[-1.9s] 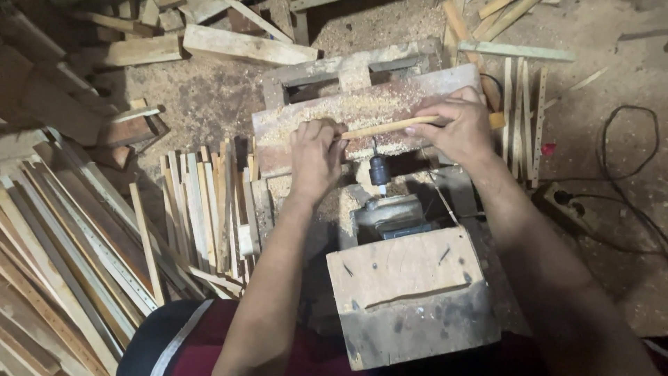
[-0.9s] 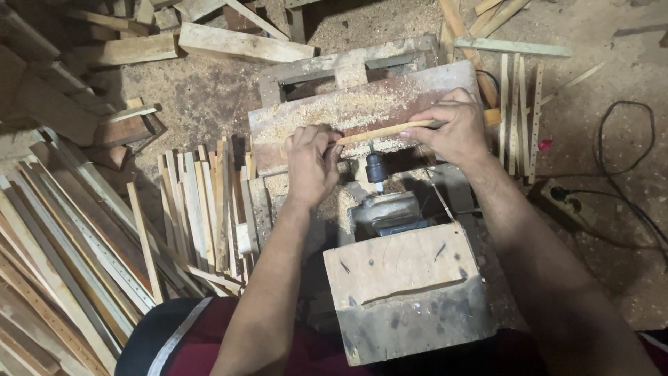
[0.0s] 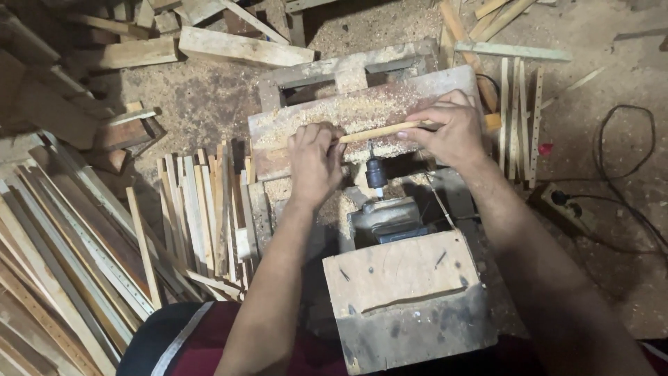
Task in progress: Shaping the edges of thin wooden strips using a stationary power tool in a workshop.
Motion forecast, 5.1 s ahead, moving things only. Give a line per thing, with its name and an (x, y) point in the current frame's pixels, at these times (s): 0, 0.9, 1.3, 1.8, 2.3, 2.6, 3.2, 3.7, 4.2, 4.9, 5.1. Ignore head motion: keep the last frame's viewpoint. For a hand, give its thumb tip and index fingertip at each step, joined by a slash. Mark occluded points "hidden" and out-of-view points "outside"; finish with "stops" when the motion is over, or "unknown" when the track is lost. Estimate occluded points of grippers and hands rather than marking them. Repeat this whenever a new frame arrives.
thin yellow-orange wooden strip: (364, 135) (361, 141) (357, 141) (352, 136) (350, 138) (349, 140) (348, 146) (339, 139) (337, 141) (334, 146) (334, 147)

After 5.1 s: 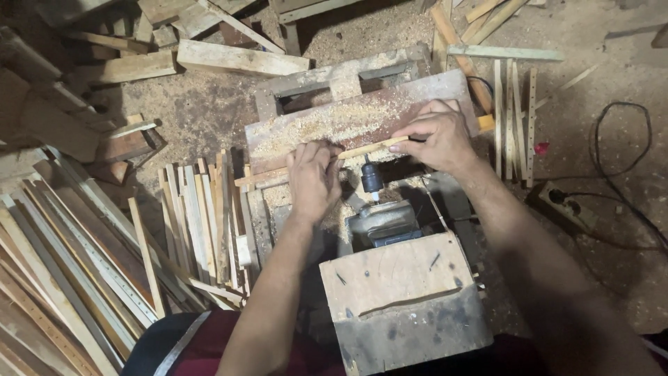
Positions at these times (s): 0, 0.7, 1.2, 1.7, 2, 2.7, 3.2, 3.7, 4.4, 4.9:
thin yellow-orange wooden strip: (330, 158) (319, 152) (316, 155) (316, 163) (308, 155) (305, 158) (304, 162) (305, 167) (405, 57) (525, 124)
left hand: (340, 160)/(340, 158) (347, 152)/(345, 148) (346, 154)/(344, 150) (347, 158)/(345, 156) (339, 151)/(336, 147) (340, 155)/(340, 149) (341, 154)/(342, 153) (346, 161)/(346, 156) (425, 100)/(435, 73) (529, 168)/(528, 133)
right hand: (396, 147)/(399, 136) (390, 143)/(390, 131) (390, 144)/(391, 134) (389, 149)/(391, 141) (385, 141)/(383, 128) (380, 144)/(381, 137) (378, 144)/(382, 140) (382, 153)/(384, 146) (468, 124)/(466, 112) (517, 157)/(525, 154)

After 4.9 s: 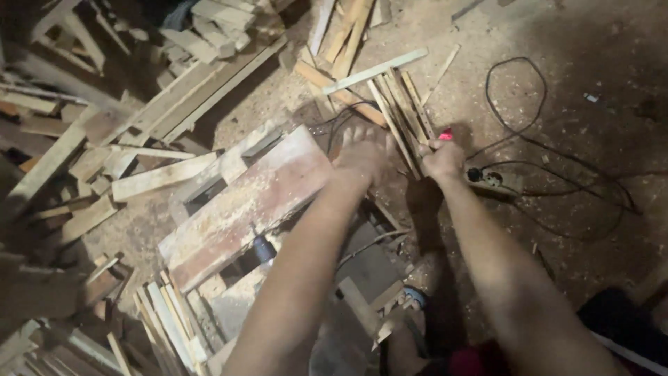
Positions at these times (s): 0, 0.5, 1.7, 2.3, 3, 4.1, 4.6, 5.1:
thin pale whitish wooden strip: hidden hidden hidden (103, 322) (242, 211) (286, 182) stops
left hand: (395, 172)/(387, 139) (359, 169)/(346, 142) (177, 362)/(169, 366) (129, 363)/(132, 352) (183, 273)/(172, 254) (238, 230)/(235, 225) (237, 231)/(234, 226) (237, 235)/(233, 231)
right hand: (422, 149)/(429, 142) (378, 127)/(375, 113) (145, 374)/(143, 363) (105, 374)/(100, 368) (249, 220)/(237, 210) (259, 213)/(257, 201) (263, 212)/(261, 199) (267, 213)/(267, 203)

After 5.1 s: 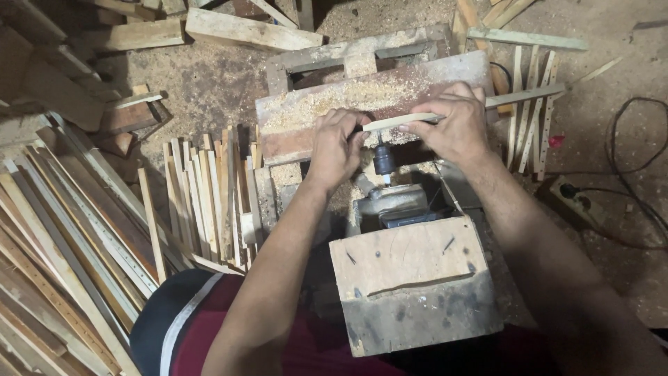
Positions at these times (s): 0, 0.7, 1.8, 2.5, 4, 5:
thin pale whitish wooden strip: (459, 109) (459, 105) (443, 113) (441, 110) (425, 118) (406, 118)
left hand: (367, 133)/(368, 127) (369, 129)/(373, 119) (359, 132)/(360, 129) (360, 128)/(370, 115) (357, 136)/(355, 136) (340, 137)/(339, 132)
right hand: (407, 127)/(415, 116) (408, 125)/(417, 110) (419, 125)/(428, 112) (425, 121)/(430, 108) (403, 128)/(413, 117) (419, 124)/(430, 109)

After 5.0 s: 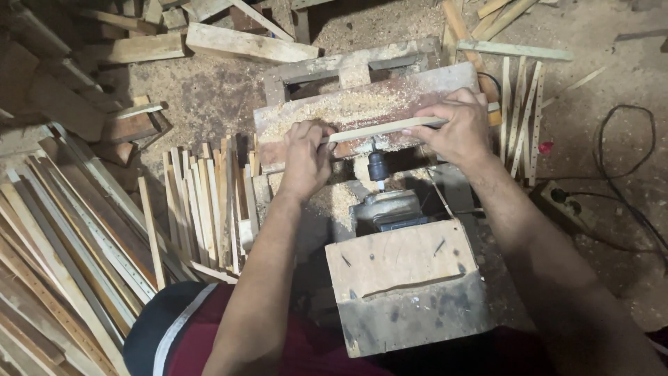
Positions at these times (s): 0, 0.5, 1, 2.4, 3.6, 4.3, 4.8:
thin pale whitish wooden strip: (398, 125) (396, 128) (386, 123) (383, 126) (387, 127) (373, 124) (372, 127)
left hand: (335, 145)/(333, 140) (336, 148)/(333, 142) (352, 140)/(351, 126) (350, 136)/(348, 132) (350, 139)/(348, 135) (345, 137)/(345, 127) (346, 138)/(346, 134)
right hand: (411, 132)/(421, 117) (411, 133)/(421, 122) (404, 130)/(410, 115) (400, 132)/(407, 118) (412, 130)/(418, 116) stops

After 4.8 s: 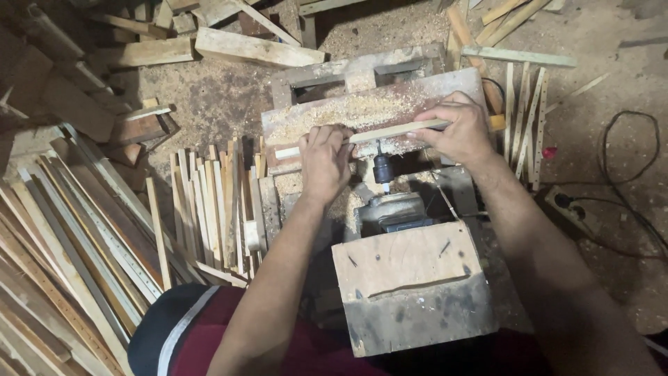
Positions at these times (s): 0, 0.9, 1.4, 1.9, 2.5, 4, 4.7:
thin pale whitish wooden strip: (376, 134) (369, 131) (363, 135) (364, 140) (349, 130) (339, 135) (334, 141)
left hand: (350, 144)/(350, 140) (342, 143)/(344, 133) (351, 145)/(351, 139) (352, 149)/(351, 144) (335, 142)/(336, 133) (341, 140)/(340, 132) (348, 143)/(349, 138)
right hand: (414, 136)/(419, 121) (410, 131)/(414, 116) (407, 136)/(410, 123) (406, 139)/(412, 128) (407, 131)/(410, 114) (406, 130)/(407, 115) (399, 137)/(401, 124)

